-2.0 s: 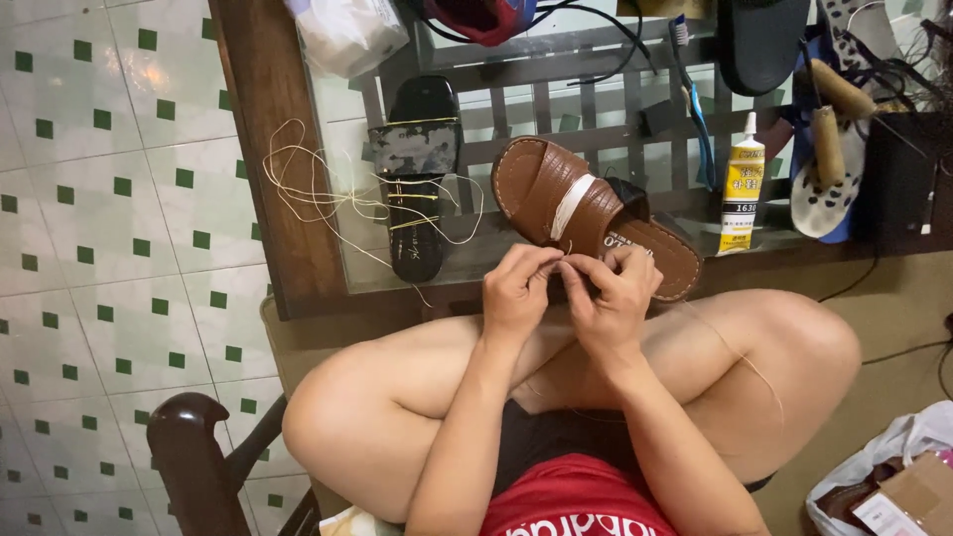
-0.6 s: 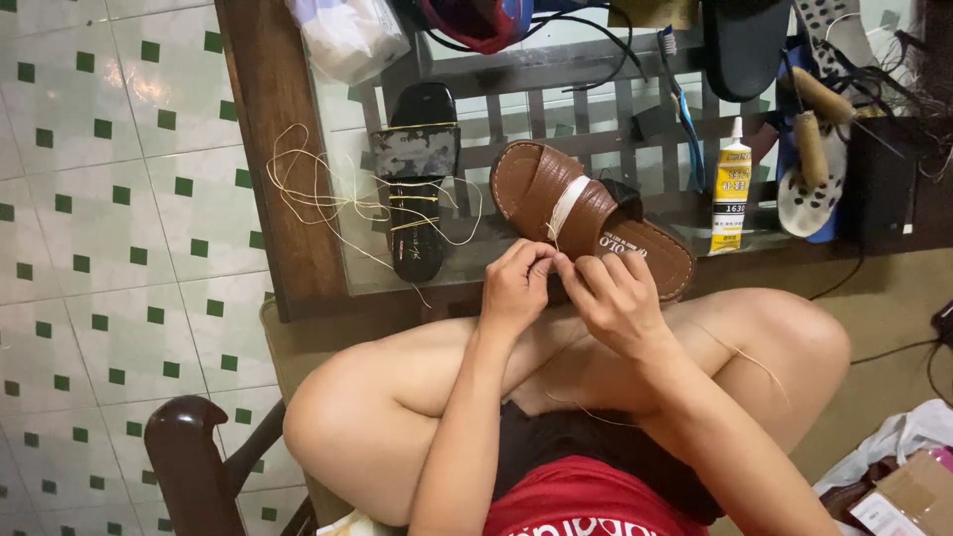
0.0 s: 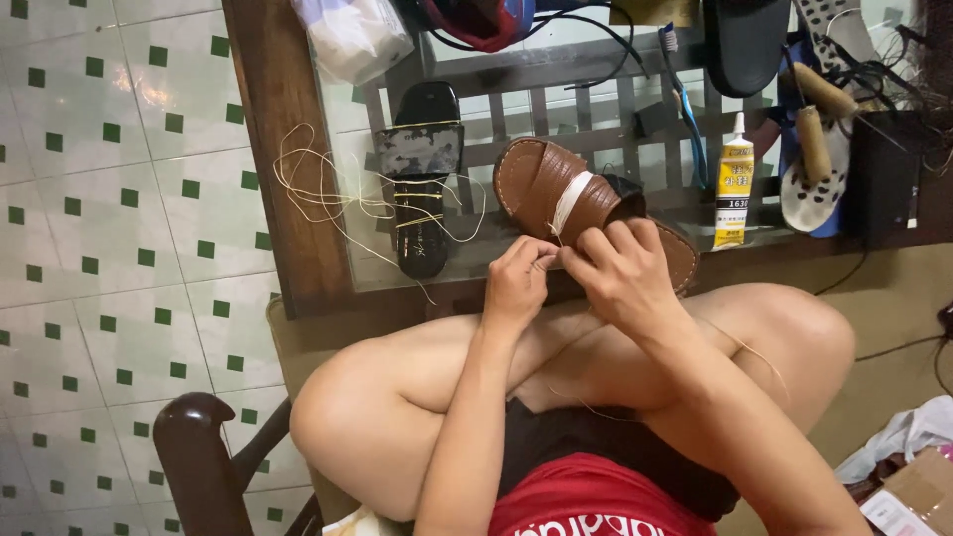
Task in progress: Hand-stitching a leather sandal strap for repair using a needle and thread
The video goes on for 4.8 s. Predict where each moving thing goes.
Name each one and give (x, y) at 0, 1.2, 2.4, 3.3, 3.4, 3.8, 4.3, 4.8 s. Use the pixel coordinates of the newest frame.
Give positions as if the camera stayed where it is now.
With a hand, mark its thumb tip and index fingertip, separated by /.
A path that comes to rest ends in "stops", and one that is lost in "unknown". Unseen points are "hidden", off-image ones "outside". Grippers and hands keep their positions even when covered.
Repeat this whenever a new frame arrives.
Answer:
beige stitching thread: (557, 250) (557, 252) (558, 253) (556, 254) (557, 256) (562, 260) (569, 264) (574, 265)
left hand: (557, 251)/(559, 255) (554, 257)/(552, 253) (549, 245)/(559, 253) (536, 246)/(542, 243) (531, 254)/(540, 255) (539, 260)/(546, 263) (552, 258)/(556, 263) (557, 259)/(559, 265)
right hand: (574, 246)/(570, 254) (560, 247)/(569, 253) (561, 262)/(563, 251) (559, 264)/(563, 257) (563, 267)/(568, 258) (563, 271)/(564, 262) (559, 277)/(562, 272) (592, 272)/(610, 233)

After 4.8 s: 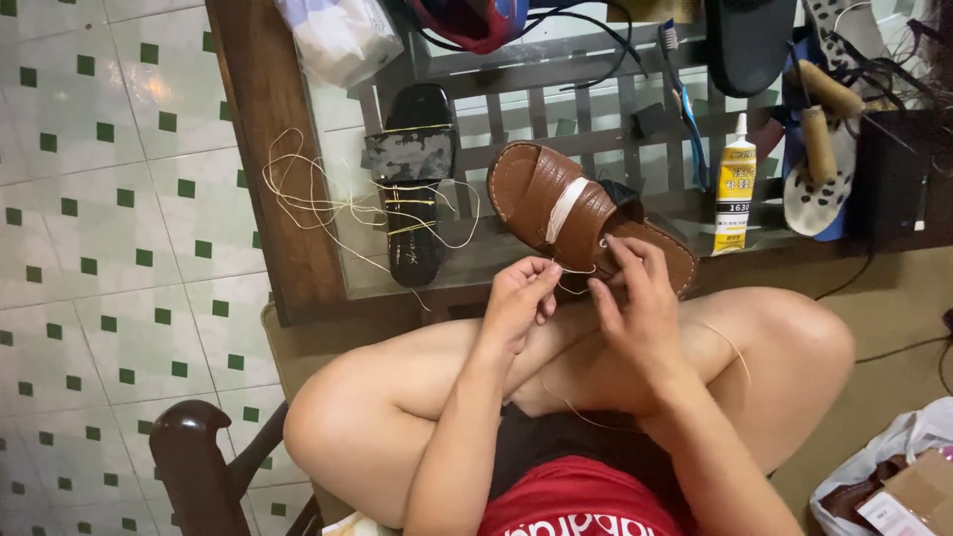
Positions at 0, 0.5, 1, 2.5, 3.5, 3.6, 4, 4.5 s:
brown leather sandal with white stripe: (591, 220) (591, 220) (591, 220) (591, 220) (571, 210) (570, 206) (573, 192) (575, 184)
beige stitching thread: (573, 272) (575, 273) (574, 272) (569, 269) (577, 244) (579, 242) (589, 224) (585, 218)
left hand: (556, 267)/(558, 273) (550, 266)/(554, 271) (551, 265)/(553, 271) (539, 276)/(543, 279) (576, 260)/(577, 264) (576, 260)/(579, 262) (566, 231)/(581, 225) (569, 223)/(556, 206)
right hand: (591, 282)/(609, 242) (597, 275)/(602, 271) (597, 269)/(607, 268) (620, 270)/(623, 278) (597, 232)/(602, 260) (602, 226)/(611, 250) (602, 205)/(609, 228) (615, 199)/(617, 223)

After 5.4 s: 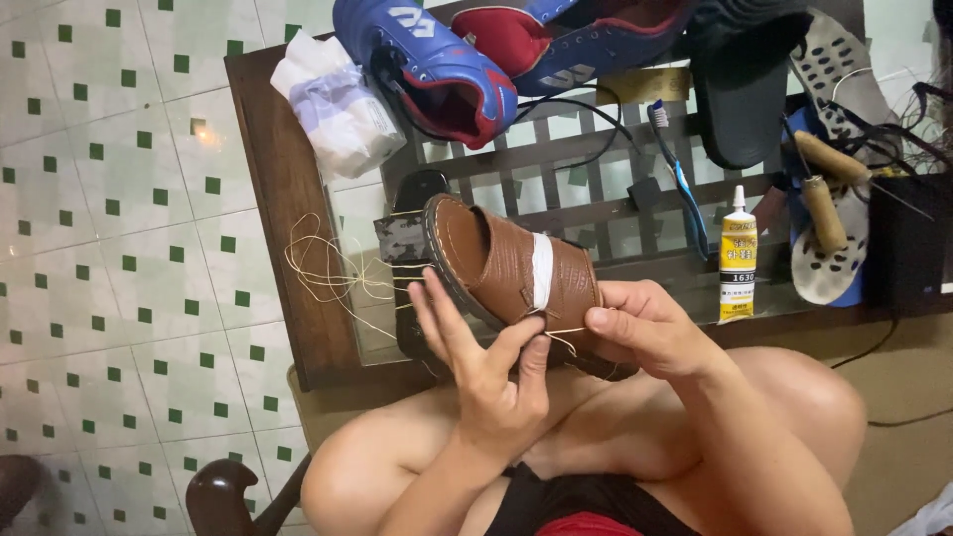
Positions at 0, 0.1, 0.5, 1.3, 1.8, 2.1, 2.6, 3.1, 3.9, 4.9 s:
beige stitching thread: (563, 332) (562, 332) (550, 326) (550, 333) (544, 327) (539, 321) (537, 323) (533, 320) (551, 325) (539, 311)
left hand: (547, 336)/(545, 319) (546, 336)/(549, 319) (542, 335)/(537, 319) (538, 342)/(542, 331) (534, 326)/(531, 321) (516, 322)/(520, 317) (518, 312)/(520, 317) (504, 309)/(509, 313) (578, 365)/(612, 354) (535, 316)/(531, 301)
right hand: (597, 319)/(573, 325) (592, 320)/(570, 323) (578, 323)/(552, 320) (586, 336)/(563, 346) (572, 335)/(546, 342) (564, 322)/(543, 325) (560, 326)/(549, 330) (562, 332)/(555, 337) (564, 312)/(567, 337) (561, 315)/(553, 332)

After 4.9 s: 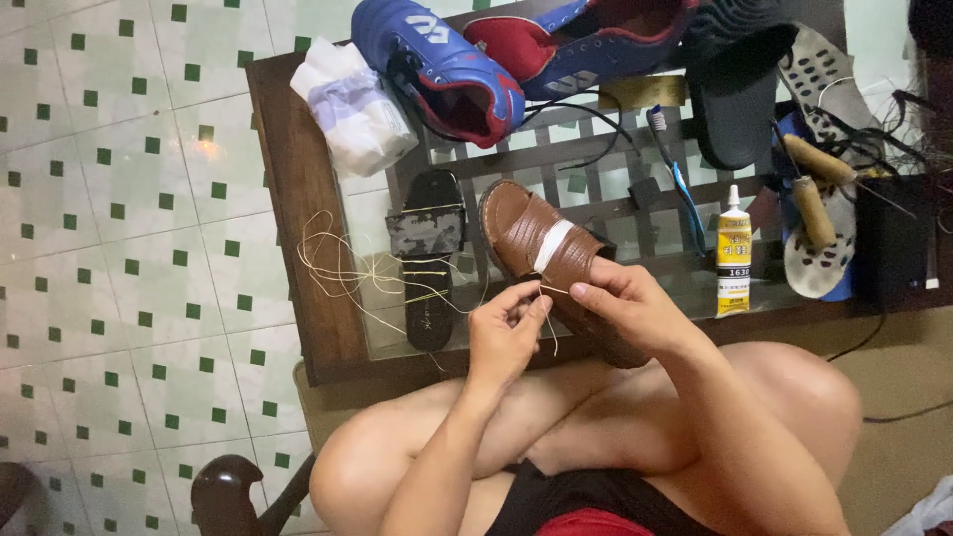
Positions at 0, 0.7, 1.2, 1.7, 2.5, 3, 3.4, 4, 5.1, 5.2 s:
beige stitching thread: (549, 296) (559, 303) (561, 298) (561, 298) (569, 284) (572, 290) (555, 300) (559, 301) (551, 297) (552, 295)
left hand: (545, 302)/(541, 289) (546, 301)/(548, 292) (549, 302)/(560, 297) (552, 306)/(559, 295) (547, 303)/(555, 297) (552, 306)/(558, 304) (549, 313)/(556, 306) (565, 318)/(559, 302) (558, 307)/(550, 294) (557, 306)/(548, 295)
right hand: (572, 297)/(563, 314) (571, 288)/(567, 283) (574, 291)/(573, 286) (579, 294)/(575, 294) (575, 298)/(569, 296) (582, 297)/(559, 288) (585, 288)/(564, 289) stops

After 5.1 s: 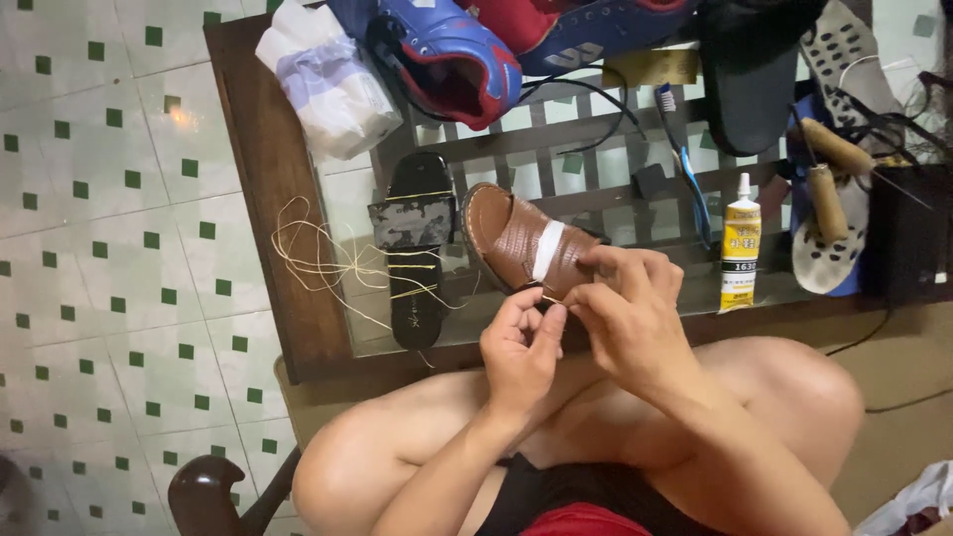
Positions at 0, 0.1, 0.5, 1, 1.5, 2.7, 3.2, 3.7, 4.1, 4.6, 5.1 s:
brown leather sandal with white stripe: (560, 258) (559, 258) (554, 258) (563, 277) stops
beige stitching thread: (552, 301) (553, 298) (554, 298) (575, 305) (574, 308) (573, 304) stops
wooden-handled awl with long needle: (838, 147) (838, 147) (838, 147) (838, 147) (849, 141) outside (739, 293) (739, 274) (741, 278) (750, 273) (727, 280)
left hand: (559, 310)/(550, 294) (558, 308)/(548, 295) (548, 302)/(546, 295) (553, 309)/(554, 306) (550, 312)/(557, 315) (547, 308)/(556, 308) stops
right hand: (568, 300)/(571, 302) (568, 297)/(571, 300) (568, 302)/(572, 302) (828, 189)/(853, 182) (833, 182)/(845, 146) (901, 275)/(933, 277) (718, 311)/(710, 282) (718, 292)/(710, 267) (721, 298)/(710, 272) (731, 293)/(726, 263) (706, 298)/(699, 271)

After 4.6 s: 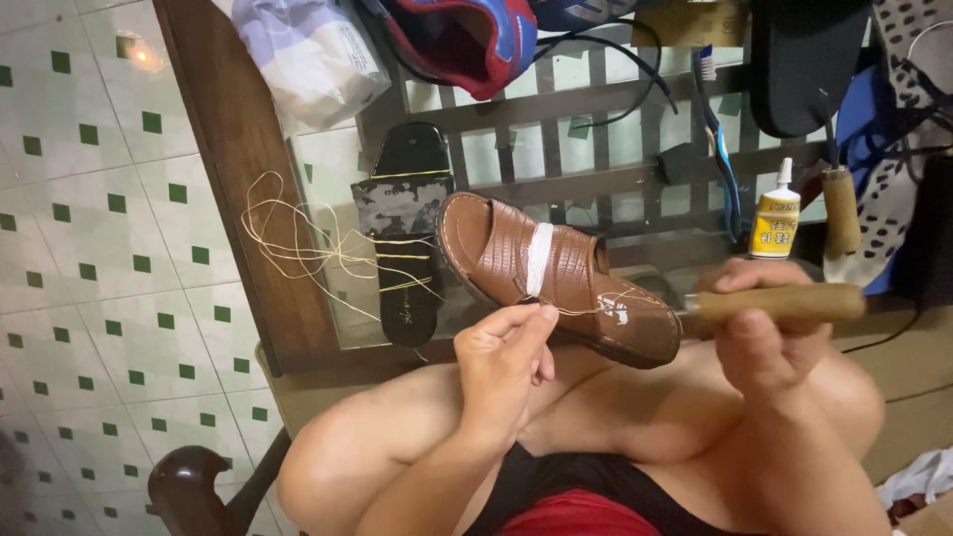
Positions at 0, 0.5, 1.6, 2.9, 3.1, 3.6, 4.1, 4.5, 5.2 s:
beige stitching thread: (578, 311) (577, 313) (580, 315) (579, 304) (580, 297) (585, 291) (592, 306) (601, 325) (609, 319)
wooden-handled awl with long needle: (774, 305) (746, 307) (731, 273) (721, 261) (786, 254) (637, 359) (585, 373) (594, 411) (580, 405)
left hand: (546, 316)/(552, 311) (545, 316)/(551, 312) (545, 319)/(554, 314) (554, 307)/(554, 310) (552, 305)/(551, 308) (555, 307)/(554, 308) (562, 333)/(563, 328) (574, 351)/(561, 345) (570, 351)/(558, 348)
right hand: (747, 319)/(744, 283) (717, 319)/(712, 287) (710, 289)/(695, 266) (723, 258)/(679, 253) (776, 252)/(745, 243) (622, 359)/(608, 321) (589, 337)/(590, 317) (604, 356)/(600, 339) (595, 352)/(603, 329)

